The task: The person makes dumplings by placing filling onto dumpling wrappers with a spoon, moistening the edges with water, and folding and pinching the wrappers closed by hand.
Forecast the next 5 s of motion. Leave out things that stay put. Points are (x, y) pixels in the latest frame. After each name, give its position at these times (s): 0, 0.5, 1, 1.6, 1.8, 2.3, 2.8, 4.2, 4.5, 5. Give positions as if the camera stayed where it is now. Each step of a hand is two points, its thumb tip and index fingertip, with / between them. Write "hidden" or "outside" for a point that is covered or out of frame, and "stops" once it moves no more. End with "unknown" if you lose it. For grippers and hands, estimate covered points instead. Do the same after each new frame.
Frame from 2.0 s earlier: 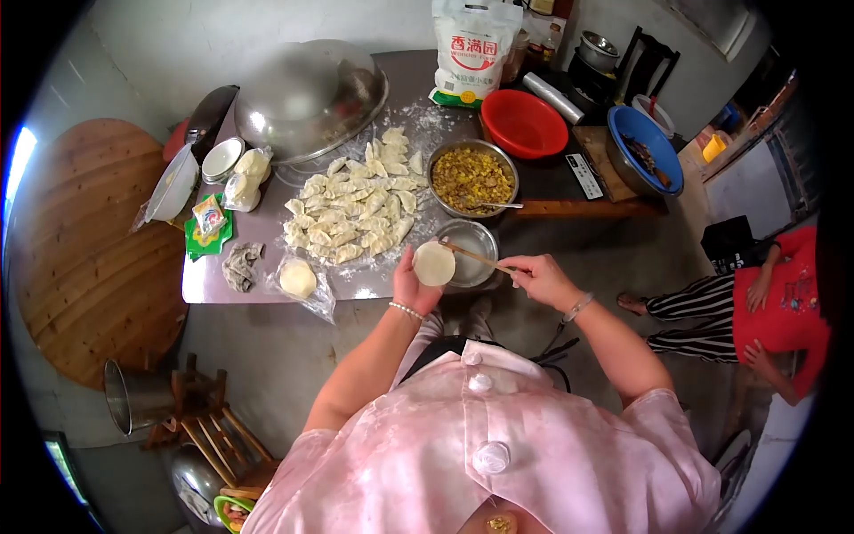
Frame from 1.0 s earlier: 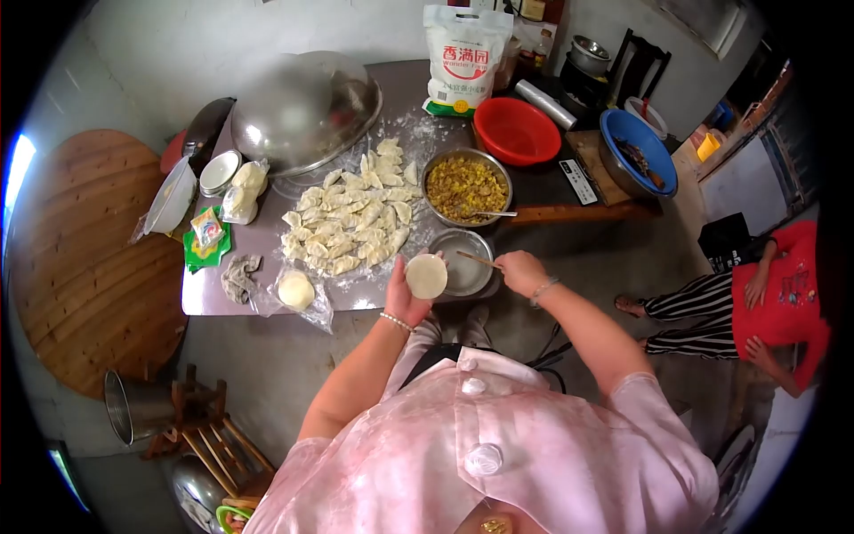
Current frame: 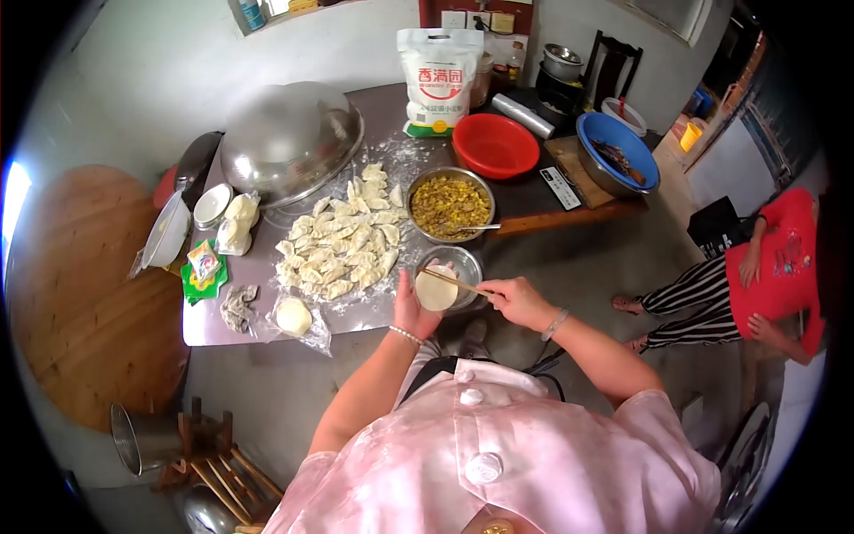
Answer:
wooden chopstick: (458, 283) (476, 269) (465, 276) (438, 297) (440, 299) (469, 279) (476, 272) (478, 272) (441, 263) (435, 257)
round dumpling wrapper: (436, 288) (425, 287) (416, 287) (423, 280) (419, 276) (404, 283) (410, 284) (406, 282) (397, 286) (404, 284)
left hand: (400, 269)/(437, 260) (391, 272)/(427, 262) (380, 272)/(417, 262) (384, 267)/(423, 252) (378, 266)/(418, 249) (366, 272)/(406, 257) (371, 271)/(409, 257) (367, 269)/(407, 255) (358, 273)/(399, 259) (365, 270)/(405, 257)
right hand: (488, 298)/(480, 288) (499, 284)/(491, 277) (497, 285)/(488, 282) (483, 308)/(473, 298) (487, 310)/(477, 300) (500, 287)/(494, 283) (507, 284)/(498, 279) (507, 285)/(501, 276) (470, 273)/(465, 267) (460, 273)/(461, 272)

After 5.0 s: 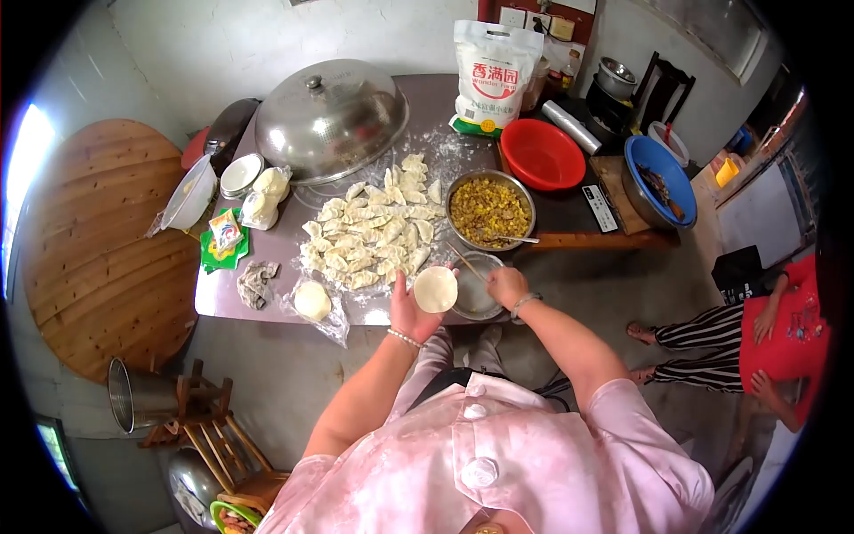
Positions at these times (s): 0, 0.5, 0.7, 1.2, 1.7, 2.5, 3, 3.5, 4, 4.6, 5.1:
wooden chopstick: (470, 266) (486, 284) stops
metal spoon: (512, 239) (511, 238) (500, 235) (507, 235) (519, 237) (510, 236) (502, 241) (503, 241) (513, 232) (477, 283) (478, 281)
round dumpling wrapper: (435, 290) (439, 291) (439, 290) (442, 293) hidden hidden hidden (444, 294) (447, 282) (454, 275) (454, 277)
right hand: (490, 283)/(491, 282) (533, 238)/(542, 233) (520, 232)/(517, 233) (526, 239)/(523, 241) (535, 249)/(539, 255) (530, 250)/(529, 253) (509, 241)/(505, 252) (517, 239)/(512, 243) (535, 236)/(529, 240) (509, 301)/(501, 286) (512, 302)/(505, 287)

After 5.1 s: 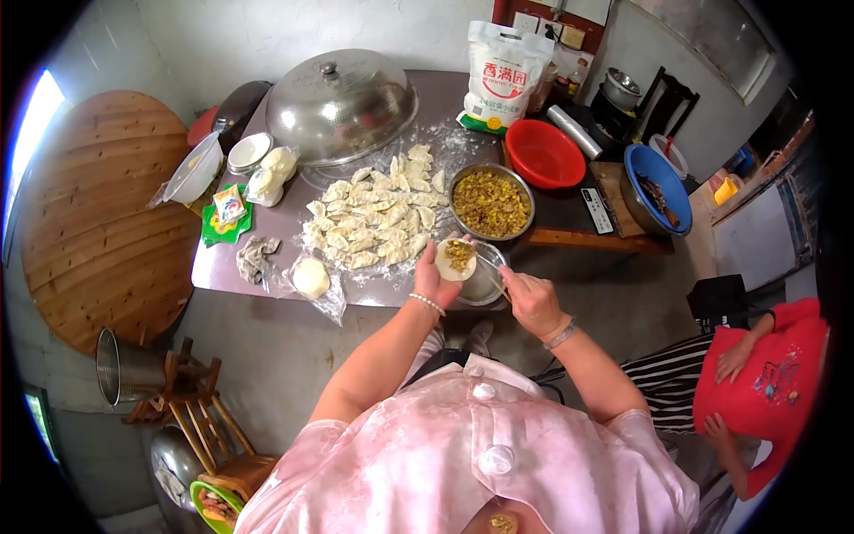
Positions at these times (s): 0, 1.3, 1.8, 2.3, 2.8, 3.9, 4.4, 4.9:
metal spoon: (480, 258) (509, 230) stops
round dumpling wrapper: (455, 259) (451, 260) (460, 265) (465, 273) (468, 267) (472, 267) (481, 267) (483, 268)
left hand: (431, 240)/(458, 232) (426, 240)/(455, 233) (437, 243)/(468, 237) (450, 253)/(476, 248) (465, 266)/(485, 251) (479, 274)/(483, 246) (481, 265)/(483, 257) (481, 269)/(482, 257)
right hand: (511, 283)/(505, 267) (524, 226)/(531, 220) (495, 273)/(488, 265) (487, 280)/(489, 275) (488, 261)/(492, 261) (491, 262)/(494, 258) (496, 262)/(498, 258) (500, 270)/(504, 256)

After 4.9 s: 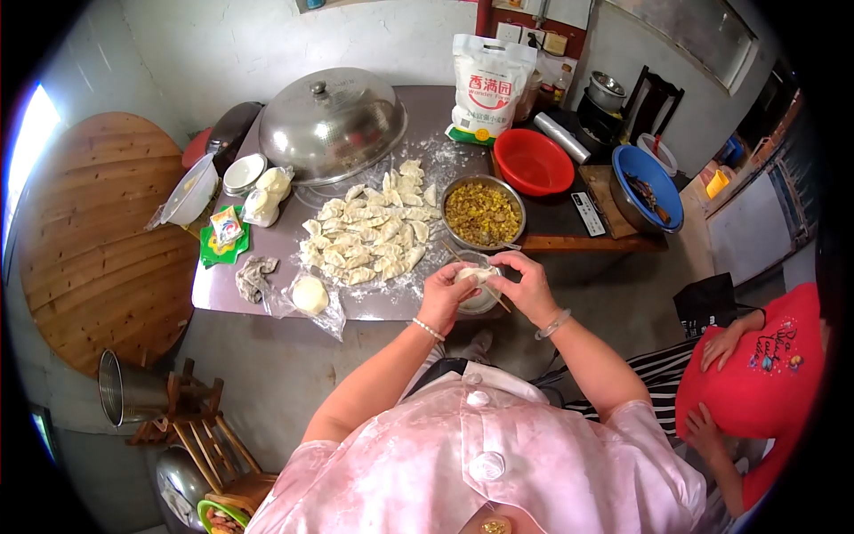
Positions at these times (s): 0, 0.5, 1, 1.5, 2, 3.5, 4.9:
round dumpling wrapper: (476, 276) (478, 279) (480, 283) (484, 284) stops
left hand: (474, 277)/(475, 265) (481, 277)/(480, 273) (489, 285)/(486, 273) (490, 285)/(488, 275) (491, 290)/(489, 284) (488, 290)/(486, 278) (486, 288)/(484, 276)

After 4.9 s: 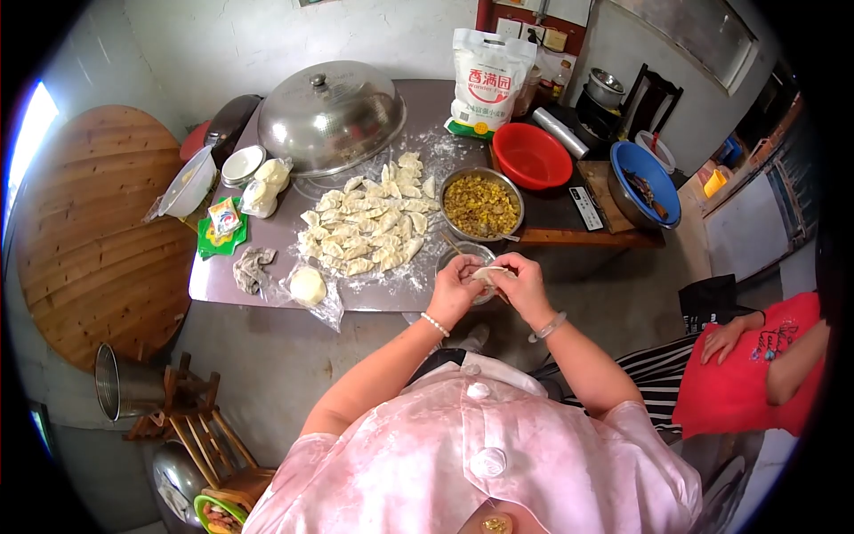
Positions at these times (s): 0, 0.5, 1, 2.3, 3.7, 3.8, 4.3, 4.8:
wooden chopstick: (458, 250) (458, 250) (458, 250) (458, 250) (462, 259) (462, 260) (467, 263) (470, 265)
round dumpling wrapper: (490, 275) (490, 275) (491, 277) (467, 289) (383, 281) (393, 278) (398, 271) (403, 270)
left hand: (485, 277)/(483, 265) (481, 274)/(480, 272) (483, 278)/(481, 277) (469, 294)/(471, 284) (383, 283)/(383, 279) (390, 279)/(390, 275) (388, 288)/(382, 274) (393, 289)/(393, 279)
right hand: (491, 273)/(493, 267) (494, 271)/(494, 269) (490, 277)/(492, 272) (468, 286)/(466, 283) (499, 299)/(494, 299) (499, 299)/(494, 300) (507, 302)/(503, 302) (512, 301)/(508, 301)

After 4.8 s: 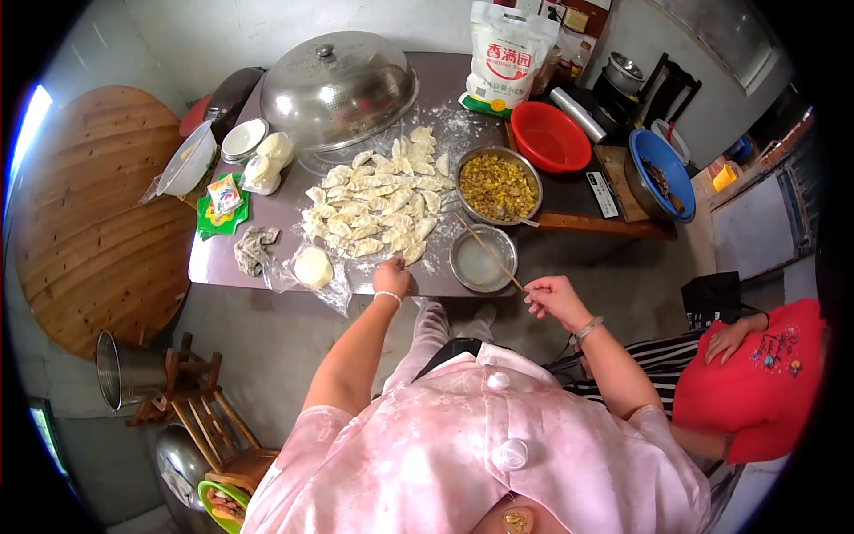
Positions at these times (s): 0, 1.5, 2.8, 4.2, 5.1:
wooden chopstick: (491, 254) (493, 256) (491, 254) (479, 233) (479, 233)
round dumpling wrapper: (414, 251) (376, 259) stops
round dumpling wrapper: (312, 266) (312, 266) (312, 267) (441, 277) (463, 272)
left hand: (404, 272)/(403, 262) (364, 264)/(361, 258) (302, 277)/(296, 275) (428, 256)/(427, 257) (430, 247)/(470, 246)
right hand: (531, 291)/(526, 291) (529, 294)/(525, 293) (533, 294)/(529, 293) (485, 279)/(480, 251) (479, 267)/(467, 259)

